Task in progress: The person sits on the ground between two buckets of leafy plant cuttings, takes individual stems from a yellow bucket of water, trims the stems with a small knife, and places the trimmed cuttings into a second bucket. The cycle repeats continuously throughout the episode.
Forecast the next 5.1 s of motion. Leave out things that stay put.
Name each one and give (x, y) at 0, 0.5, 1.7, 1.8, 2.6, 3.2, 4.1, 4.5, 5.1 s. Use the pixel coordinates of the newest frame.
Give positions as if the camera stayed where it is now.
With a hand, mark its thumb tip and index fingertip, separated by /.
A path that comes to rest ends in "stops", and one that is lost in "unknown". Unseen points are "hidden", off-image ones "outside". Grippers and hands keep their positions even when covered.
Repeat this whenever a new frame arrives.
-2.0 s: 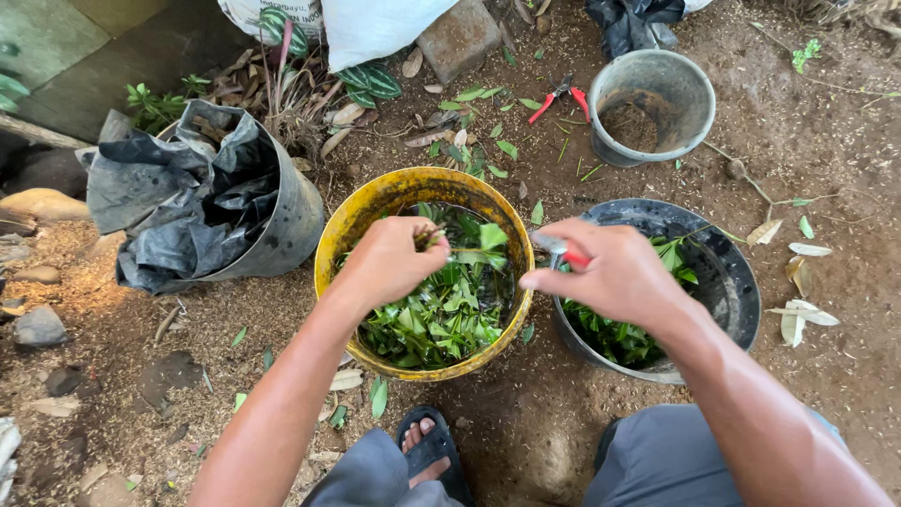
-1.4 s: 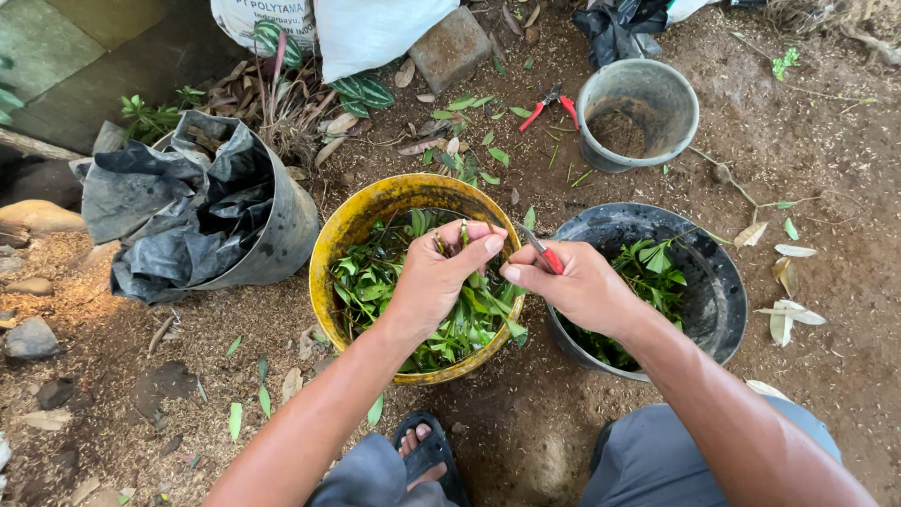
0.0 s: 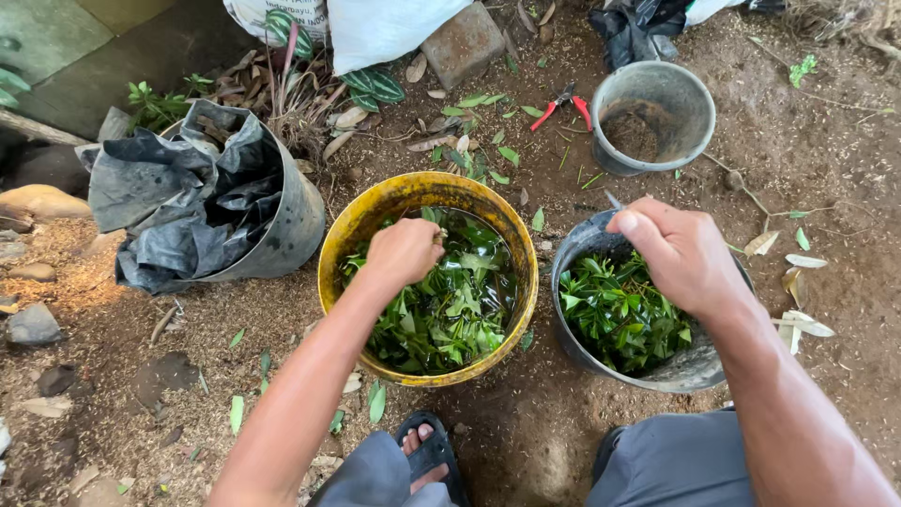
small red-handled knife: (626, 214) (604, 229) (559, 268) (611, 211) (712, 188) (665, 206) (642, 215) (640, 217) (629, 221)
bunch of leafy cuttings: (448, 256) (440, 252) (500, 328) (492, 350) hidden hidden hidden hidden hidden
small green leaf: hidden hidden hidden hidden hidden hidden (471, 178) (473, 153) hidden
left hand: (435, 252)/(428, 251) (430, 245)/(422, 242) (528, 282)/(535, 293) (518, 294)/(525, 303) (441, 268)/(440, 265) (454, 248)/(446, 252) (464, 192)/(453, 198) (470, 190)/(448, 180) (418, 292)/(408, 289)
right hand: (629, 217)/(619, 224) (603, 233)/(604, 240) (553, 268)/(581, 271) (605, 213)/(612, 224) (719, 190)/(678, 213) (669, 210)/(643, 227) (645, 221)/(626, 232) (643, 223)/(627, 234) (632, 228)/(617, 233)

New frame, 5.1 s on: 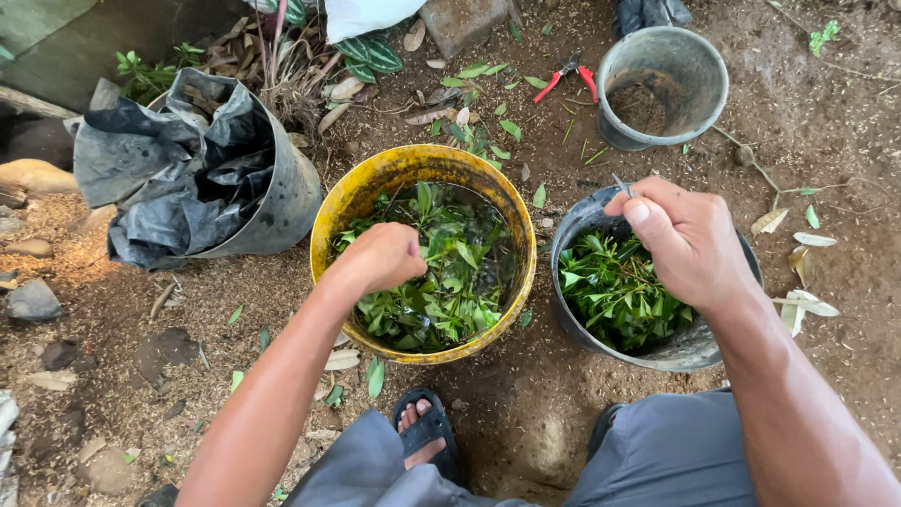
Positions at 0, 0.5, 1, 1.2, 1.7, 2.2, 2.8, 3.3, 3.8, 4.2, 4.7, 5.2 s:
small red-handled knife: (629, 197) (567, 224) (536, 244) (535, 244) (597, 175) (601, 191) (582, 210) (565, 224) (560, 230) (542, 245) (535, 254) (638, 175)
bunch of leafy cuttings: (434, 256) (436, 260) (468, 293) (470, 301) (450, 305) (459, 295) (441, 268) (457, 290) (433, 275) (460, 295) (464, 306) (454, 256)
left hand: (414, 269)/(404, 267) (446, 229)/(451, 227) (492, 239)/(510, 242) (497, 242)/(510, 254) (466, 245)/(476, 257) (475, 280)/(460, 274) (439, 261)/(427, 263) (458, 273)/(456, 272) (433, 274)/(446, 257) (488, 251)/(505, 253) (505, 261)/(518, 268) (471, 244)/(464, 240)
right hand: (632, 204)/(617, 209) (564, 232)/(573, 235) (517, 256)/(551, 256) (513, 255)/(549, 257) (589, 176)/(593, 194) (602, 197)/(603, 207) (581, 215)/(590, 222) (560, 231)/(574, 236) (556, 241)/(569, 244) (527, 258)/(560, 261) (516, 271)/(558, 270) (642, 184)/(633, 199)

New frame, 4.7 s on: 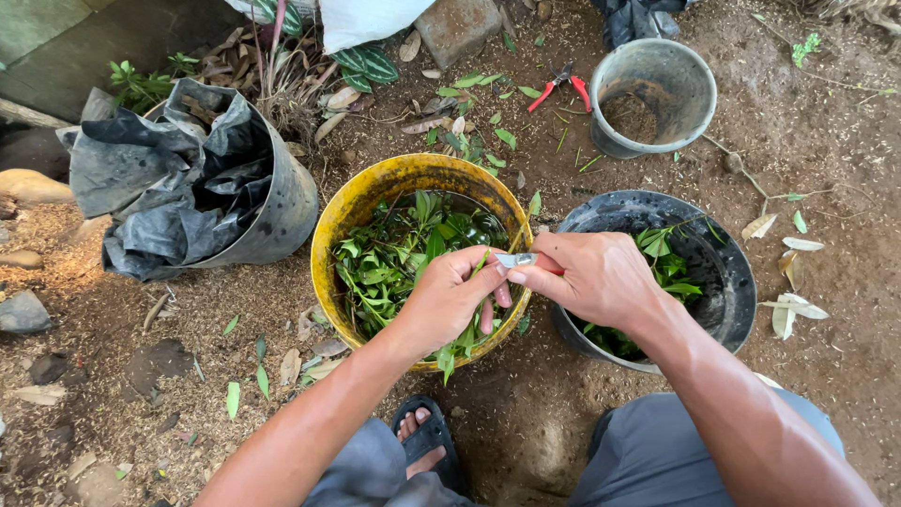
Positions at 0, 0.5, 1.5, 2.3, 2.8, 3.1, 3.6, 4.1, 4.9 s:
small red-handled knife: (535, 261) (634, 182) (580, 216) (546, 247) (664, 171) (622, 187) (620, 193) (557, 229) (569, 212)
bunch of leafy cuttings: (465, 313) (454, 264) (449, 248) (482, 298) (425, 253) (461, 265) (464, 258) (472, 262) (489, 302)
left hand: (505, 268)/(518, 275) (470, 251)/(463, 247) (456, 197)/(462, 199) (510, 250)/(520, 262) (440, 219)/(430, 206) (478, 241)/(475, 242) (476, 247)/(467, 248) (487, 216)/(499, 217) (519, 254)/(529, 265)
right hand: (517, 278)/(558, 276) (639, 191)/(630, 206) (579, 220)/(588, 230) (533, 263)/(572, 264) (674, 170)/(654, 195) (623, 191)/(619, 201) (618, 200)/(627, 216) (549, 239)/(568, 246) (572, 211)/(593, 222)

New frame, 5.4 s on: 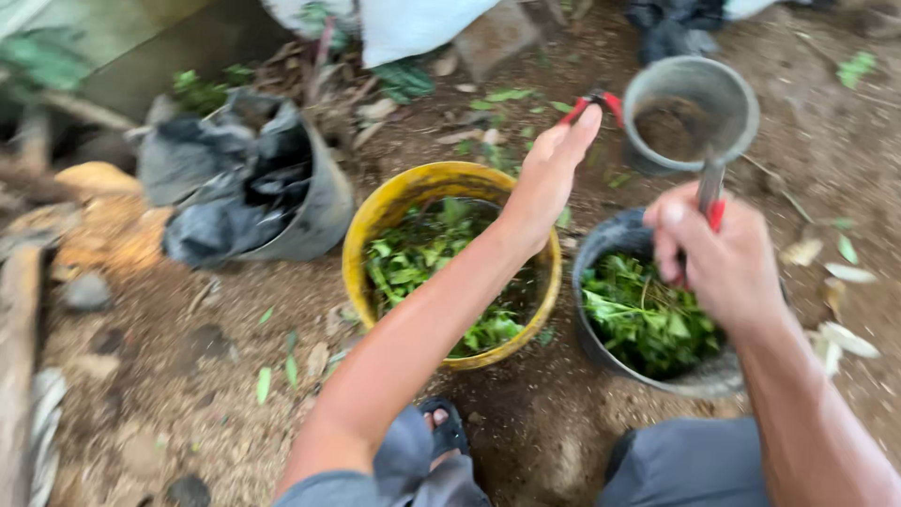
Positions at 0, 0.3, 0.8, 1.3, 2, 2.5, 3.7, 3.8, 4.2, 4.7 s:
small red-handled knife: (711, 204) (494, 393) (717, 231) (668, 236) (575, 258) (578, 252) (619, 217) (611, 223) (608, 230) (577, 243)
bunch of leafy cuttings: hidden hidden hidden hidden (522, 153) (500, 279) (441, 233) (441, 242) (435, 257) (447, 278)
left hand: (589, 125)/(572, 129) (506, 61)/(530, 79) (479, 148)/(470, 163) (522, 269)/(519, 264) (514, 121)/(512, 127) (505, 239)/(520, 243) (445, 212)/(435, 210) (444, 228)/(432, 223) (421, 243)/(419, 239) (458, 265)/(457, 252)
right hand: (667, 207)/(649, 230) (482, 383)/(475, 407) (693, 198)/(669, 228) (626, 237)/(614, 253) (551, 234)/(524, 270) (566, 268)/(570, 249) (622, 227)/(611, 243) (616, 230)/(608, 243) (609, 239)/(613, 251) (574, 254)/(585, 263)

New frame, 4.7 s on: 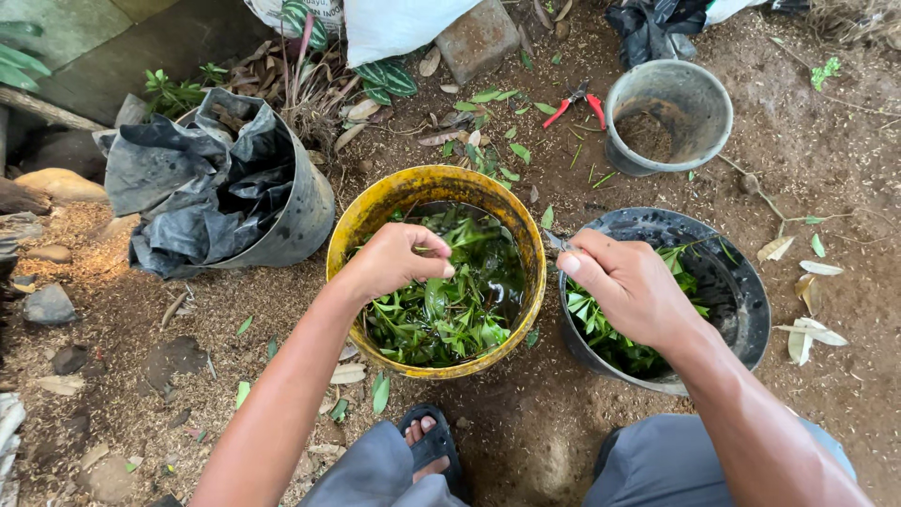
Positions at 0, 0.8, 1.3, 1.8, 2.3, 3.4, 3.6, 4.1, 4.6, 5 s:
small red-handled knife: (567, 246) (558, 255) (549, 266) (610, 220) (616, 218) (550, 262) (630, 195) (721, 173) (690, 185) (673, 193)
bunch of leafy cuttings: (435, 283) (480, 296) (490, 317) (442, 241) (463, 236) (491, 307) (480, 316) (651, 248) hidden hidden
left hand: (447, 270)/(445, 257) (485, 243)/(502, 233) (513, 266)/(523, 274) (453, 205)/(446, 201) (478, 207)/(468, 213) (518, 271)/(528, 275) (502, 279)/(510, 279) (603, 233)/(570, 188) (495, 289)/(494, 291) (499, 272)/(488, 268)
right hand: (565, 258)/(575, 266) (550, 266)/(571, 271) (542, 265)/(573, 269) (613, 228)/(619, 242) (615, 226)/(629, 242) (533, 280)/(572, 277) (620, 200)/(633, 216) (726, 169)/(694, 195) (693, 185)/(668, 213) (674, 199)/(652, 218)

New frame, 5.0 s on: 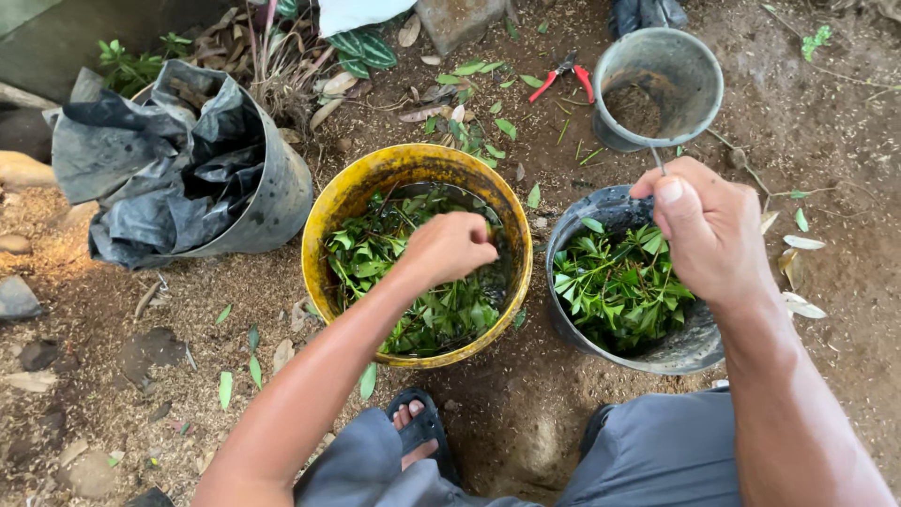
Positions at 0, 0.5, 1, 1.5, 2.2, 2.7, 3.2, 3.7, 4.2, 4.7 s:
small red-handled knife: (663, 172) (559, 229) (535, 240) (599, 175) (593, 194) (564, 208) (535, 229) (631, 155) (603, 178) (593, 191)
bunch of leafy cuttings: (476, 275) (465, 266) (473, 299) (462, 302) (456, 272) (455, 238) (475, 277) (463, 302) (421, 233) (408, 235)
left hand: (486, 255)/(473, 250) (472, 225)/(478, 214) (498, 238)/(508, 249) (476, 239)/(488, 251) (459, 246)/(454, 244) (456, 206)/(443, 209) (499, 226)/(511, 232) (487, 245)/(500, 254) (418, 212)/(410, 209) (399, 214)/(409, 207)
right hand: (665, 178)/(642, 198) (554, 239)/(572, 243) (517, 256)/(558, 259) (590, 185)/(600, 200) (594, 200)/(607, 216) (561, 218)/(576, 228) (520, 241)/(555, 246) (612, 159)/(612, 175) (605, 186)/(610, 196) (594, 199)/(605, 212)

